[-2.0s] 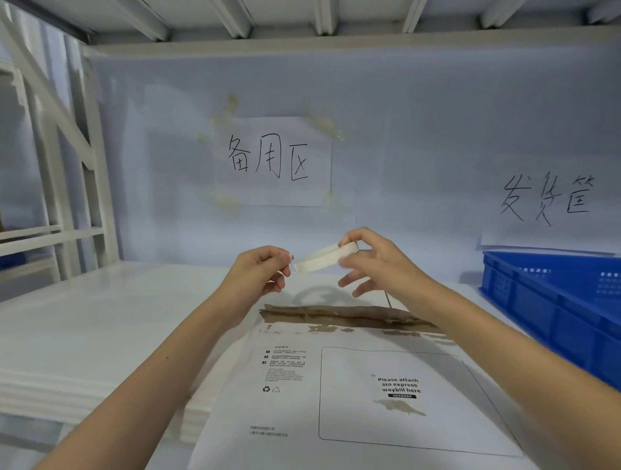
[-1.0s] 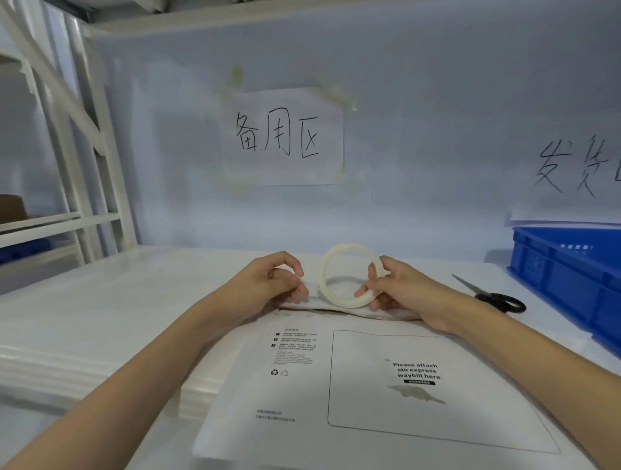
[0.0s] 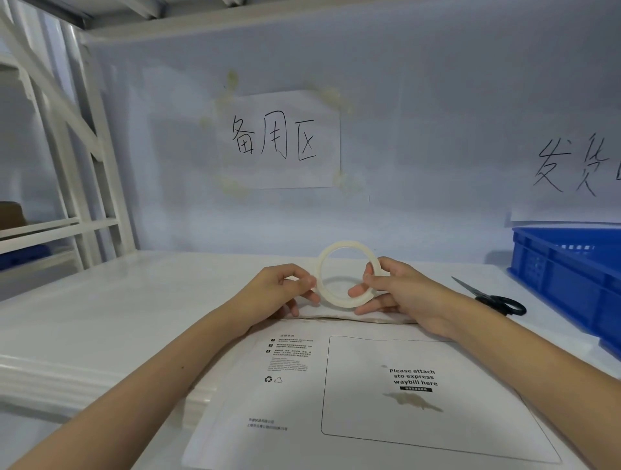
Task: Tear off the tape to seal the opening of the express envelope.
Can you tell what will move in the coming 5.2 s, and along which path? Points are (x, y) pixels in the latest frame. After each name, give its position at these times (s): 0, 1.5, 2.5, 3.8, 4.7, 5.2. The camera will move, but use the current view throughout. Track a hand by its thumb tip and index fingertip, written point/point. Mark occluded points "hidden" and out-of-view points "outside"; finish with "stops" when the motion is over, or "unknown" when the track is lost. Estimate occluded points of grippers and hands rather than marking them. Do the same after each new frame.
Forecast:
white tape roll: (347, 274) (352, 278) (345, 284) (336, 288) (346, 289) (388, 289)
white express envelope: (369, 373) (369, 374) (369, 374) (369, 374) (375, 372) (357, 364)
left hand: (314, 278)/(313, 287) (306, 280)/(303, 276) (278, 292)/(279, 278) (262, 315)/(267, 306) (261, 319)/(254, 299) (259, 314)/(249, 298)
right hand: (363, 274)/(368, 279) (371, 274)/(364, 280) (362, 270)/(362, 282) (348, 270)/(355, 292) (360, 281)/(360, 286) (383, 267)/(378, 271)

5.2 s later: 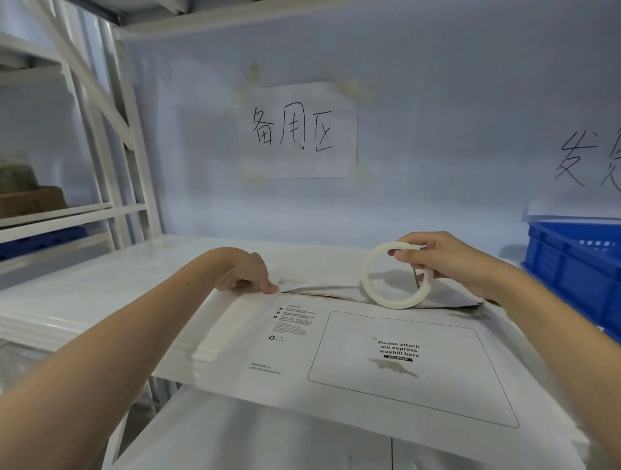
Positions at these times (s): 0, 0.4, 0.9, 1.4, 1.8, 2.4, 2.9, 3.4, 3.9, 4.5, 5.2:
white tape roll: (396, 275) (367, 273) (399, 275) (399, 274) (399, 276) (397, 275) (356, 278) (354, 279) (402, 289) (398, 287) (396, 279)
white express envelope: (364, 344) (325, 330) (321, 331) (321, 332) (321, 332) (321, 332) (272, 327) (270, 329) (271, 328) (270, 327) (257, 324)
left hand: (274, 294)/(265, 280) (259, 276)/(239, 268) (257, 275)/(237, 265) (271, 267)/(275, 252) (299, 263)/(289, 263) (316, 279)/(288, 282) (289, 278)/(287, 253) (320, 283)/(306, 264) (319, 287)/(316, 264) (336, 288)/(330, 266) (323, 274)/(305, 263)
right hand: (392, 254)/(387, 258) (382, 244)/(393, 275) (397, 236)/(396, 264) (395, 236)/(393, 264) (392, 237)/(391, 265) (392, 241)/(400, 272) (369, 254)/(360, 275) (368, 249)/(355, 272) (382, 248)/(397, 280) (386, 242)/(400, 272) (394, 239)/(412, 272)

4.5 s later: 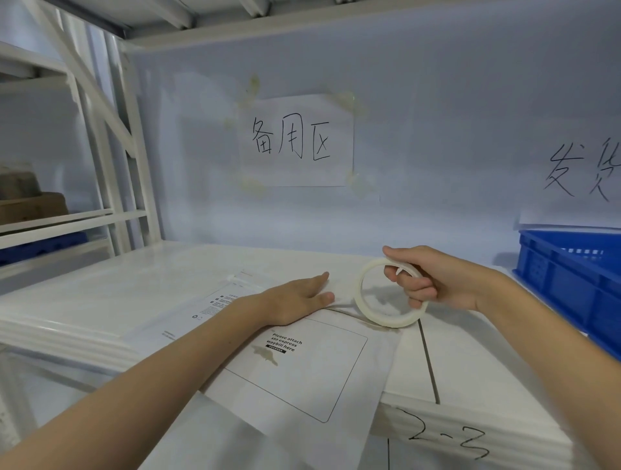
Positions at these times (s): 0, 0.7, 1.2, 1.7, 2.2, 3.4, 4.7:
white tape roll: (391, 293) (390, 285) (406, 282) (410, 287) (403, 287) (421, 284) (426, 276)
white express envelope: (267, 332) (255, 329) (251, 330) (250, 331) (250, 331) (249, 332) (269, 333)
left hand: (332, 294)/(326, 273) (319, 281)/(302, 270) (317, 295)/(322, 260) (351, 282)/(338, 271) (358, 294)/(355, 271) (373, 285)/(364, 266) (409, 262)/(411, 269)
right hand: (380, 249)/(393, 279) (387, 246)/(405, 278) (399, 247)/(397, 269) (398, 250)/(398, 273) (389, 250)/(391, 273) (400, 247)/(414, 272) (465, 240)/(474, 256)

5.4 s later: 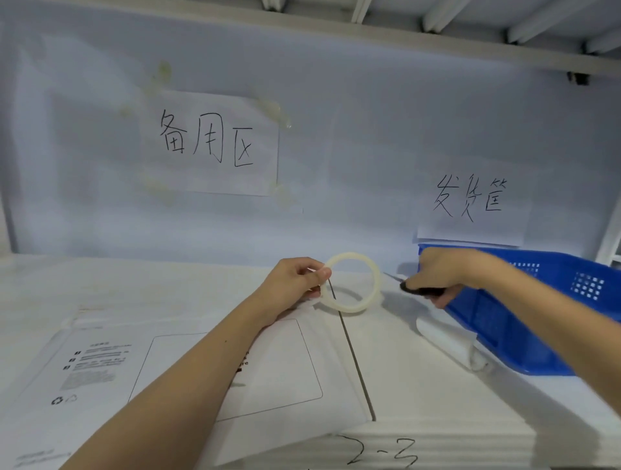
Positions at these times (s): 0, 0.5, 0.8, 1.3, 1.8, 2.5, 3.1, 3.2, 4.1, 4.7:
white tape roll: (350, 282) (349, 282) (350, 279) (351, 279) (351, 279) (352, 281) (351, 277) (351, 279) (351, 279) (338, 267)
black-handled scissors: (412, 286) (394, 333) (344, 317) (335, 315) (332, 317) (331, 316) (335, 314) (335, 315) (330, 311) (385, 305)
left hand: (328, 269)/(328, 276) (328, 269)/(327, 275) (327, 270)/(328, 277) (327, 269)/(329, 276) (327, 267)/(328, 277) (327, 269)/(329, 277) (326, 266)/(328, 274) (326, 268)/(328, 275) (328, 269)/(330, 275) (317, 258)/(316, 269)
right hand: (413, 287)/(426, 293) (383, 334)/(435, 364) (330, 307)/(360, 345) (322, 303)/(347, 337) (317, 305)/(339, 335) (316, 305)/(340, 337) (322, 303)/(344, 334) (323, 304)/(344, 335) (312, 299)/(336, 328) (384, 310)/(419, 334)

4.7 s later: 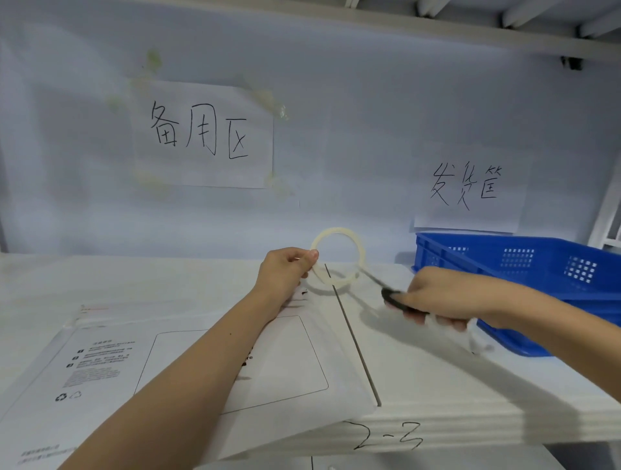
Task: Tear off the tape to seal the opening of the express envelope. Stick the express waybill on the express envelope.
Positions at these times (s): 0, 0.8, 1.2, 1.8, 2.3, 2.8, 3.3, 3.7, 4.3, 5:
white tape roll: (338, 257) (319, 248) (319, 250) (376, 278) (398, 293) (429, 316) stops
curled white waybill label: (474, 339) (474, 339) (474, 339) (460, 321) (426, 296) (286, 326) (270, 312) (282, 312) (281, 338) (281, 335)
left hand: (316, 249)/(315, 260) (298, 244)/(300, 258) (298, 247)/(299, 259) (354, 266)/(347, 282) (390, 256)/(379, 281) (265, 311)/(278, 300) (246, 309)/(266, 297) (243, 318)/(255, 293) (262, 295)/(257, 265) (276, 296)/(273, 302)
right hand: (386, 298)/(421, 320) (308, 310)/(303, 315) (319, 311)/(345, 339) (455, 321)/(467, 322) (396, 294)/(397, 256) (286, 304)/(283, 287) (276, 303)/(282, 289) (310, 276)/(304, 263) (253, 328)/(269, 251) (269, 312)/(279, 330)

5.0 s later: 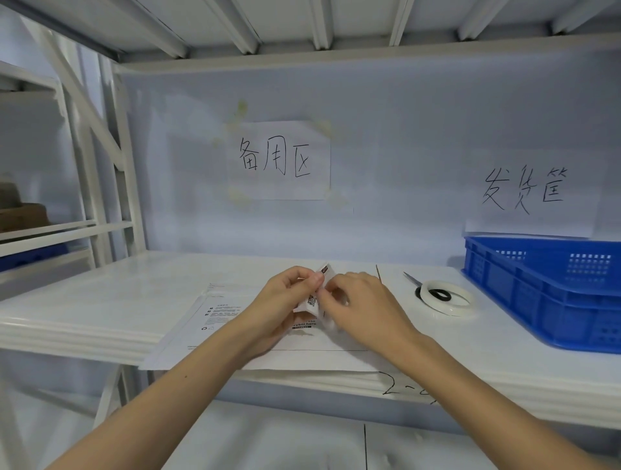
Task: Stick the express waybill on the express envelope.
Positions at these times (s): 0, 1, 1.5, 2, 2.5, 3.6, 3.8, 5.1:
curled white waybill label: (324, 294) (324, 281) (339, 277) (334, 280) (355, 266) (320, 297) (317, 301) (301, 306)
translucent label backing sheet: hidden hidden hidden (305, 286) (252, 288) (223, 295) stops
left hand: (324, 275)/(324, 282) (323, 298)/(318, 290) (323, 288)/(328, 295) (284, 276)/(290, 287) (217, 277)/(220, 274) (313, 290)/(314, 278) (322, 291)/(317, 275) (292, 289)/(294, 282)
right hand: (320, 286)/(327, 302) (309, 310)/(318, 306) (322, 297)/(328, 306) (354, 289)/(352, 295) (369, 274)/(362, 279) (324, 279)/(330, 304) (313, 276)/(319, 304) (313, 317)/(315, 300)

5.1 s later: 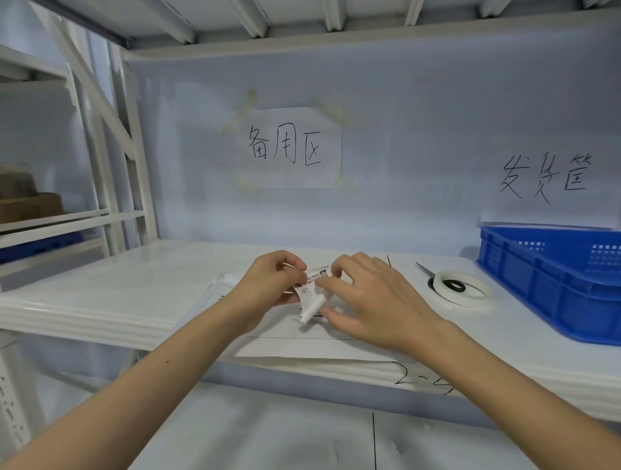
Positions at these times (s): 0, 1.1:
curled white waybill label: (312, 295) (283, 289)
left hand: (303, 278)/(305, 271) (258, 287)/(270, 277)
right hand: (324, 306)/(326, 289) (303, 294)/(311, 298)

